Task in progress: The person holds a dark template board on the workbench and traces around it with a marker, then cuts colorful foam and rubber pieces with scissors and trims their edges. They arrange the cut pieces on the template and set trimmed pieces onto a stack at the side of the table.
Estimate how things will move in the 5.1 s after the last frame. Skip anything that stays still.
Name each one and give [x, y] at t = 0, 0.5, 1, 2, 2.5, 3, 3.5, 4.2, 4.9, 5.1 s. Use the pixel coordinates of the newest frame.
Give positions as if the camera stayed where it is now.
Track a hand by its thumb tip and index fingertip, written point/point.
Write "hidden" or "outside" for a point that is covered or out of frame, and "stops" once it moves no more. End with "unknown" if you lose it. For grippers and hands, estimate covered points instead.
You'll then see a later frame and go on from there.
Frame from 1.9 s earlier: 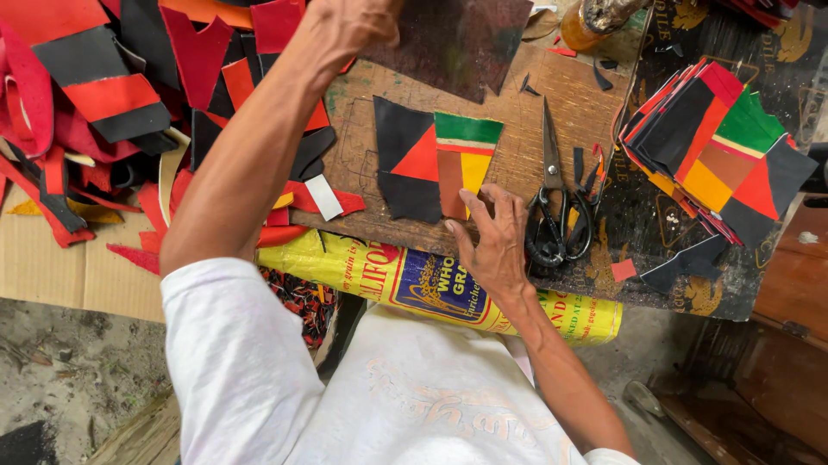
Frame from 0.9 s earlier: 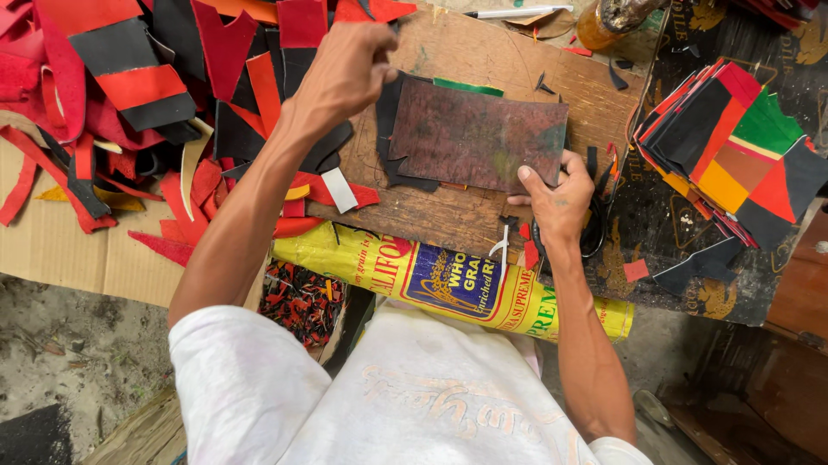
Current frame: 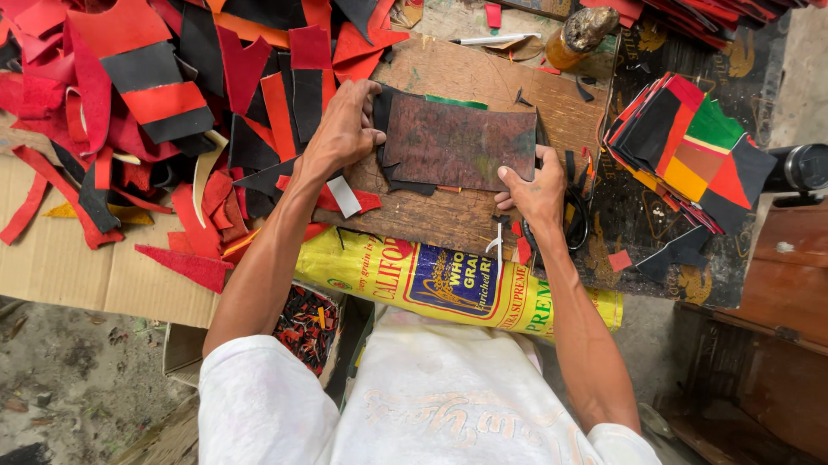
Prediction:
dark brown template board: [461, 145] [456, 164] [475, 157] [505, 97] [509, 49] [510, 38] [452, 44] [450, 55] stops
patchwork piece with red triangle and green band: [387, 152] [387, 152] [387, 152] [387, 152] [387, 152] [430, 105] outside outside hidden hidden
left hand: [382, 141]/[377, 91] [380, 153]/[379, 111] [401, 151]/[401, 94] [441, 94]/[406, 33] [451, 49]/[436, 9] [462, 7]/[455, 0] [405, 17]/[407, 4] [403, 34]/[397, 23] [404, 51]/[395, 45] [404, 47]/[396, 37]
right hand: [504, 169]/[526, 151] [500, 186]/[523, 166] [516, 178]/[539, 158] [558, 120]/[567, 102] [570, 73]/[564, 53] [509, 3]/[501, 19] outside outside outside outside

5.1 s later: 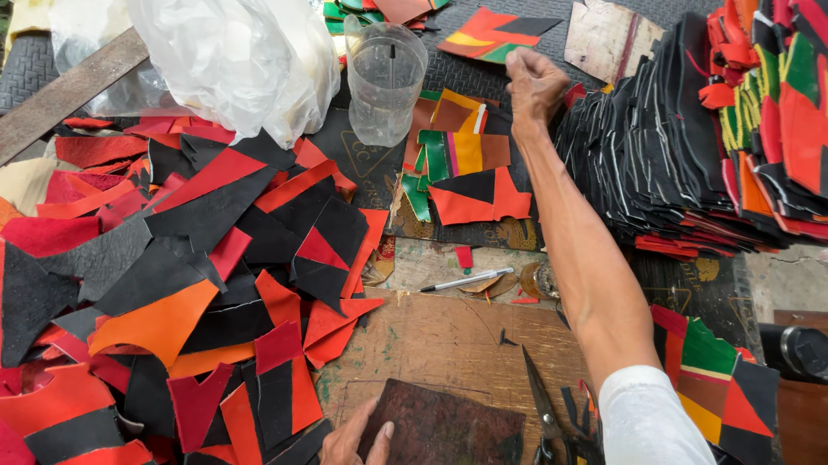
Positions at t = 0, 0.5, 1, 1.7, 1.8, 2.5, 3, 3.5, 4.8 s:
dark brown template board: [444, 430] outside outside outside outside outside outside outside outside
orange patchwork piece with black, green and yellow patches: [498, 35] [506, 172] [445, 454] outside outside outside stops
left hand: [383, 423]/[372, 398] outside outside outside outside outside outside outside outside
right hand: [512, 52]/[518, 40] [601, 202]/[621, 162] outside outside outside outside outside outside outside

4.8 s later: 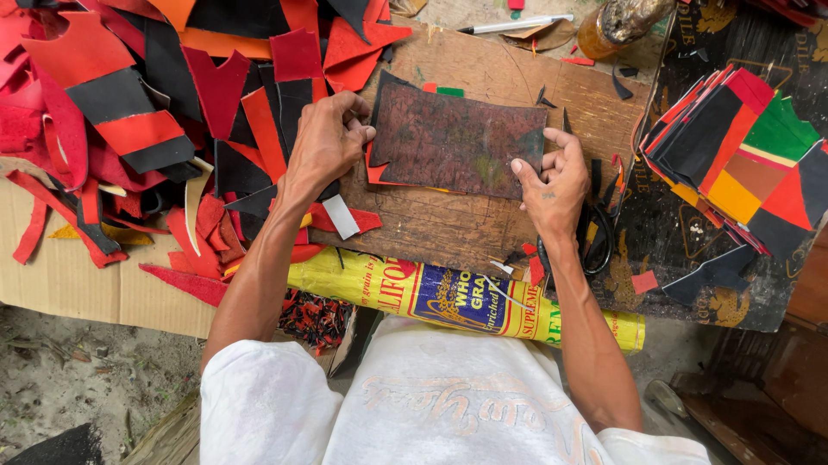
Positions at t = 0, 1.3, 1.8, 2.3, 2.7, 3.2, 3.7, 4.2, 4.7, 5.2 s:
dark brown template board: [457, 142] [458, 137] [458, 139] [455, 137] [455, 135] [450, 132] [448, 132] [454, 123] [447, 116] [446, 120]
left hand: [369, 131]/[364, 114] [370, 144]/[384, 100] [374, 142]/[387, 98] [374, 141]/[387, 99] [374, 140]/[386, 97] [361, 136]/[382, 81] [369, 149]/[380, 86] [393, 117]/[368, 111] [378, 102]/[355, 103] outside
right hand: [514, 164]/[545, 133] [514, 159]/[544, 127] [514, 161]/[544, 129] [513, 162]/[527, 125] [439, 160]/[445, 113] [436, 171]/[435, 114] [443, 164]/[436, 120] [446, 154]/[440, 109] [437, 146]/[430, 97] [439, 150]/[434, 104]

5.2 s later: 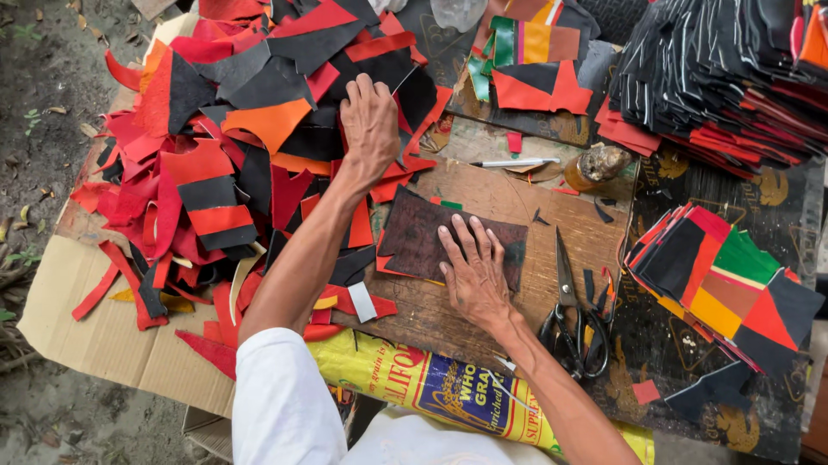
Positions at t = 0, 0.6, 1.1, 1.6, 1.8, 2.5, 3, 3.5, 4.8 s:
dark brown template board: [453, 243] [453, 276] [453, 258] [453, 261] [452, 260] [455, 262] [456, 265] [456, 259] [449, 264]
black piece with red triangle: [406, 103] [473, 226] [543, 272] [554, 301] [556, 306] [563, 307] [508, 321] [504, 318] [503, 241]
left hand: [383, 115]/[381, 96] [441, 249]/[451, 220] [451, 270]/[463, 219] [460, 274]/[492, 229] [456, 269]/[485, 232] [454, 270]/[488, 236] [462, 279]/[480, 236] [461, 280]/[466, 259] [458, 283]/[469, 255]
right hand: [445, 266]/[443, 230] [516, 253]/[497, 227] [546, 303]/[570, 271] [562, 339]/[581, 307] [567, 342]/[584, 313] [575, 347]/[590, 318] [521, 322]/[533, 293] [504, 334]/[508, 316] [470, 321]/[513, 291]

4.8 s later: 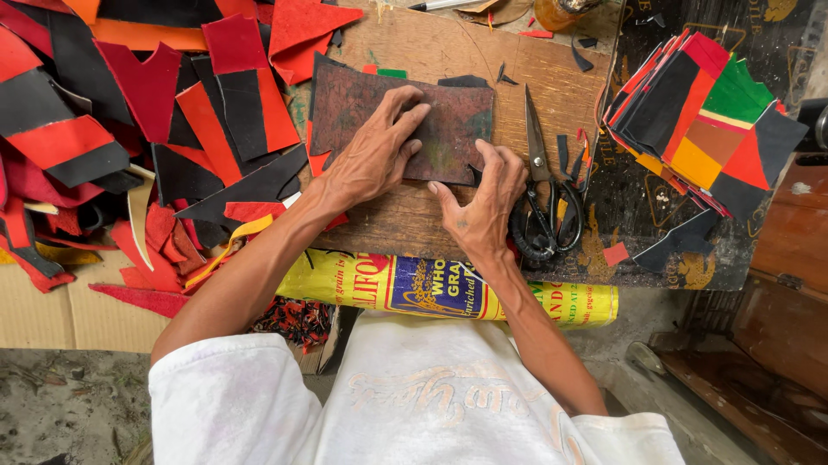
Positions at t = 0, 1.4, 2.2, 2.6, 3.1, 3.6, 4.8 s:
left hand: [416, 147]/[425, 110] [423, 151]/[422, 103] [435, 169]/[444, 120] [429, 153]/[444, 116] [431, 149]/[445, 111] [427, 154]/[441, 118] [306, 116]/[315, 73]
right hand: [435, 189]/[480, 146] [449, 220]/[426, 181] [500, 102]/[497, 88] [482, 75]/[479, 69] [486, 69]/[480, 64] [470, 192]/[455, 180] [397, 163]/[395, 105]

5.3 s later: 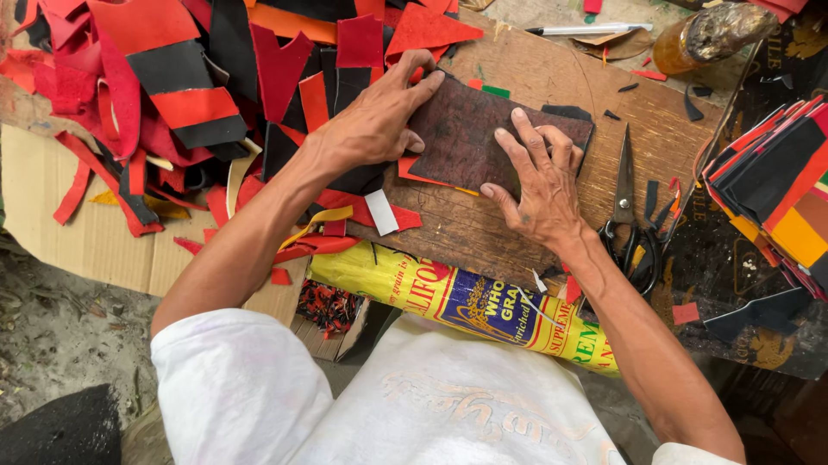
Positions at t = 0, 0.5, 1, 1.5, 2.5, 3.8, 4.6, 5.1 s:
left hand: [415, 144]/[441, 69] [415, 147]/[440, 65] [416, 142]/[445, 64] [413, 142]/[444, 70] [526, 178]/[553, 151] [525, 194]/[554, 149] [524, 195]/[554, 151] [514, 144]/[535, 120]
right hand: [482, 192]/[500, 134] [516, 195]/[529, 156] [542, 197]/[542, 158] [543, 197]/[545, 157] [536, 244]/[519, 206] [540, 217]/[604, 154] [540, 213]/[589, 154] [518, 200]/[535, 151]

